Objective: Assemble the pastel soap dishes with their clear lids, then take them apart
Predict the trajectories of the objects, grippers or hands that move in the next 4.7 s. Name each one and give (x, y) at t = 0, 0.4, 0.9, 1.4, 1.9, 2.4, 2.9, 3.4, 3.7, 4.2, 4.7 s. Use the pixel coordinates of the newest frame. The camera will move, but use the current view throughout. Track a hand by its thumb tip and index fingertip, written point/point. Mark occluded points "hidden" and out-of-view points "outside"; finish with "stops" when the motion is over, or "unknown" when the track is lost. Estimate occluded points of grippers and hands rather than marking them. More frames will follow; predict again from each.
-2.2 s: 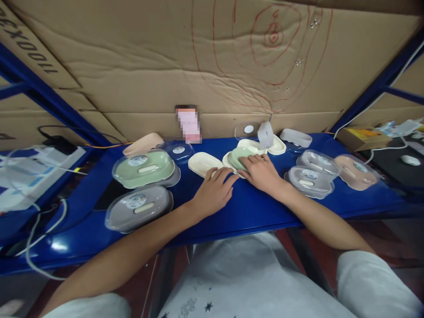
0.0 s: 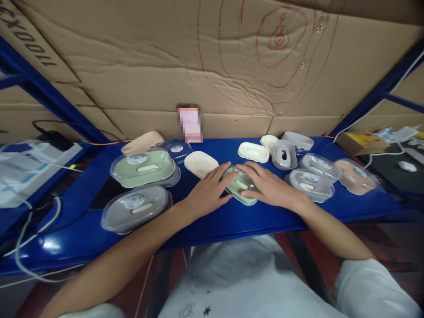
green soap dish insert: (241, 186) (241, 186) (238, 184) (237, 183) (230, 202) (121, 204) (129, 200) stops
clear lid with sticker: (239, 180) (241, 182) (238, 181) (237, 180) (230, 200) (115, 201) (123, 195) stops
cream soap dish base: (201, 164) (201, 164) (201, 164) (201, 164) (201, 164) (200, 166) (205, 180) (234, 187) (230, 182) (234, 188) (232, 184)
grey soap dish insert: (284, 155) (284, 155) (284, 155) (284, 155) (284, 155) (284, 155) (284, 155) (284, 155) (271, 156) (251, 158) (245, 146)
cream soap dish base: (253, 152) (253, 152) (253, 152) (253, 152) (253, 152) (253, 152) (253, 152) (235, 155) (225, 156) stops
left hand: (229, 193)/(238, 174) (235, 198)/(243, 182) (233, 196)/(241, 174) (232, 196)/(237, 173) (224, 218)/(225, 194) (124, 217)/(98, 196) (195, 216)/(202, 196) (233, 205)/(240, 198) (231, 200)/(243, 193) (231, 200)/(237, 193) (229, 198)/(236, 193)
right hand: (242, 194)/(237, 169) (241, 204)/(241, 175) (245, 199)/(236, 177) (243, 198)/(235, 176) (247, 220)/(243, 184) (205, 192)/(200, 174) (213, 175)/(209, 177) (248, 154)/(248, 143) (269, 150)/(272, 145) (244, 174)/(246, 163) (260, 141)/(261, 127)

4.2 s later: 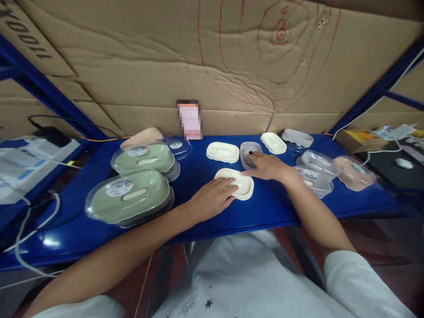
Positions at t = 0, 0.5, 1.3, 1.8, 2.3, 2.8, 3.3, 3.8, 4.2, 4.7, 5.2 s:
grey soap dish insert: (251, 155) (245, 142) (233, 175) (241, 183) (242, 187) (237, 182) (237, 183) (217, 153) (225, 141) stops
clear lid with sticker: (177, 147) (177, 147) (177, 147) (177, 147) (187, 151) (232, 159) (237, 178) (217, 149) (226, 137) stops
cream soap dish base: (223, 152) (223, 152) (223, 152) (198, 157) (250, 150) stops
peach soap dish insert: (142, 138) (142, 138) (142, 138) (142, 138) (142, 138) (142, 138) (142, 138) (142, 138) (142, 138) (142, 138) (167, 144)
clear lid with sticker: hidden hidden hidden hidden hidden (164, 142) (164, 142) (164, 142) (164, 142) (175, 149) (189, 158)
left hand: (232, 196)/(238, 189) (230, 194)/(237, 189) (227, 189)/(232, 172) (235, 198)/(237, 184) (235, 200)/(238, 186) (231, 195)/(231, 179) (233, 194)/(231, 167) (235, 198)/(247, 186) (235, 200)/(247, 194) stops
right hand: (244, 170)/(246, 159) (261, 138)/(261, 124) (242, 187)/(230, 181) (201, 155)/(189, 152) (193, 165)/(188, 150) (235, 168)/(227, 150) (246, 196)/(234, 178) (226, 162)/(217, 149) (192, 151)/(172, 143) (181, 159)/(179, 149) unknown

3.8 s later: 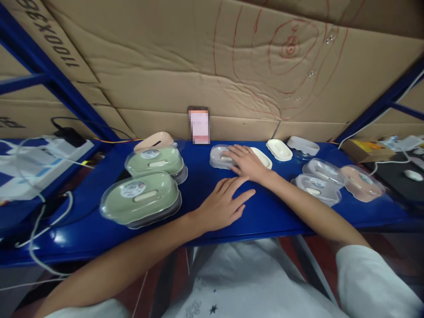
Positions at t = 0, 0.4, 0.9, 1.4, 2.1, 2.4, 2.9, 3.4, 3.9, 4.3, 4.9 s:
grey soap dish insert: (224, 158) (232, 147) stops
clear lid with sticker: (224, 155) (233, 144) stops
cream soap dish base: (261, 159) (261, 159) (261, 159) (261, 159) (261, 159) (259, 155) (244, 181) (241, 186) hidden hidden hidden
peach soap dish insert: (154, 141) (154, 141) (154, 141) (179, 149) (223, 161) (240, 179) (236, 166) (240, 172) (238, 173) (251, 211) (235, 176)
clear lid with sticker: (174, 146) (174, 146) (184, 153) (198, 162) (198, 162) (198, 162) (198, 162) (198, 162) (198, 162) (198, 161) (235, 171)
left hand: (242, 204)/(254, 193) (243, 205)/(255, 200) (242, 206)/(253, 200) (241, 206)/(253, 201) (238, 203)/(249, 197) (231, 193)/(237, 188) (227, 181)/(232, 176) (222, 182)/(235, 174) (232, 187)/(234, 183) (245, 230)/(248, 225) (227, 186)/(231, 173)
right hand: (232, 167)/(224, 154) (200, 156)/(181, 147) (188, 162)/(187, 153) unknown

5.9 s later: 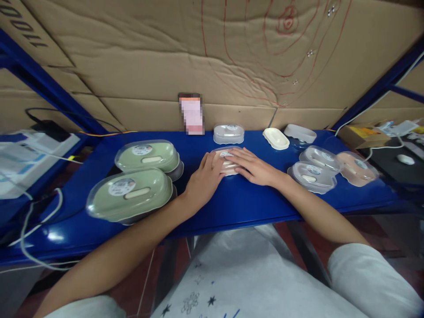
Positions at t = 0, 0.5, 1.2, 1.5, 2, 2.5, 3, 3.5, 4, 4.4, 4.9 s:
peach soap dish insert: (227, 163) (227, 163) (231, 127) stops
clear lid with sticker: (227, 160) (227, 159) (232, 123) (233, 120) stops
cream soap dish base: (276, 139) (276, 139) (276, 139) (282, 139) (231, 171) (238, 174) hidden hidden hidden hidden hidden
grey soap dish insert: (300, 133) (300, 133) (300, 133) (300, 133) (309, 132) (257, 145) (238, 165) (233, 161) (231, 159) (231, 164) (234, 165)
clear lid with sticker: (299, 143) (299, 143) (299, 143) (299, 143) (299, 143) (299, 143) (299, 143) (292, 139) (279, 144) (266, 150) (251, 150)
left hand: (222, 174)/(223, 157) (219, 171)/(221, 159) (226, 179)/(232, 161) (226, 179)/(231, 165) (227, 184)/(238, 180) (233, 184)/(241, 167) (231, 184)/(230, 171) (226, 177)/(228, 168) (226, 175)/(227, 166) (228, 180)/(229, 174) (224, 178)/(227, 169)
right hand: (237, 169)/(224, 158) (234, 173)/(223, 157) (237, 136)/(234, 121) (252, 132)/(260, 123) (271, 141)/(270, 139) (267, 151)/(264, 147) (245, 182)/(228, 176) (276, 141)/(276, 133) unknown

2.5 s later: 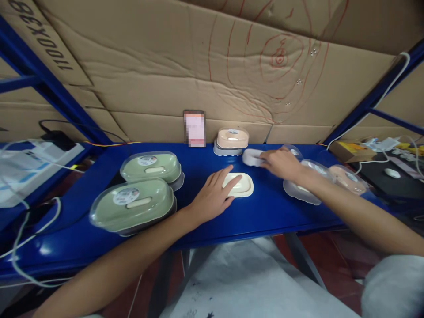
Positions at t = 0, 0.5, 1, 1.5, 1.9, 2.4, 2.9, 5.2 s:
grey soap dish insert: (255, 157) (237, 177) (231, 173) (231, 170) (231, 175) (233, 176) (234, 180) (238, 181)
clear lid with sticker: (291, 152) (291, 152) (287, 152) (275, 157) (263, 162) (250, 163) (234, 176) (240, 176)
left hand: (232, 195)/(240, 179) (230, 195)/(229, 182) (226, 188)/(227, 179) (225, 186)/(226, 177) (227, 191)/(228, 185) (223, 188)/(226, 180) (228, 189)/(228, 170) (230, 192)/(229, 176)
right hand: (264, 163)/(261, 159) (244, 193)/(228, 187) (272, 154)/(272, 147) unknown

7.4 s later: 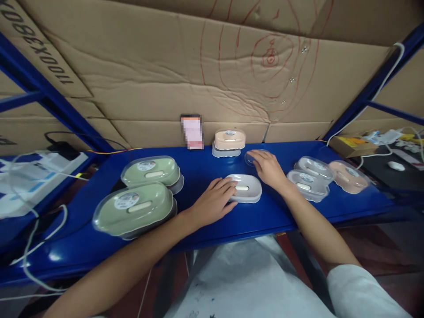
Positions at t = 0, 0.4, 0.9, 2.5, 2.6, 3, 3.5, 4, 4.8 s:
clear lid with sticker: (230, 135) (230, 135) (230, 135) (230, 135) (230, 135) (230, 135) (230, 135) (230, 135) (257, 140)
cream soap dish base: hidden (242, 197) (235, 189) stops
grey soap dish insert: (243, 187) (236, 183) (244, 165) stops
clear lid with sticker: (308, 181) (308, 181) (299, 182) (282, 159) (282, 159) hidden hidden hidden hidden
clear lid with sticker: (315, 166) (315, 166) (315, 166) (309, 165) (305, 161) (282, 142) (294, 146) (294, 146) hidden
grey soap dish insert: (314, 170) (314, 170) (314, 170) (309, 170) (304, 168) (280, 158) (278, 155) (253, 146) (253, 146)
left hand: (236, 203)/(237, 198) (230, 193)/(233, 191) (235, 203)/(235, 199) (231, 198)/(232, 197) stops
right hand: (251, 163)/(243, 156) (239, 194)/(233, 184) (285, 181)/(283, 164) (304, 169)/(309, 153) unknown

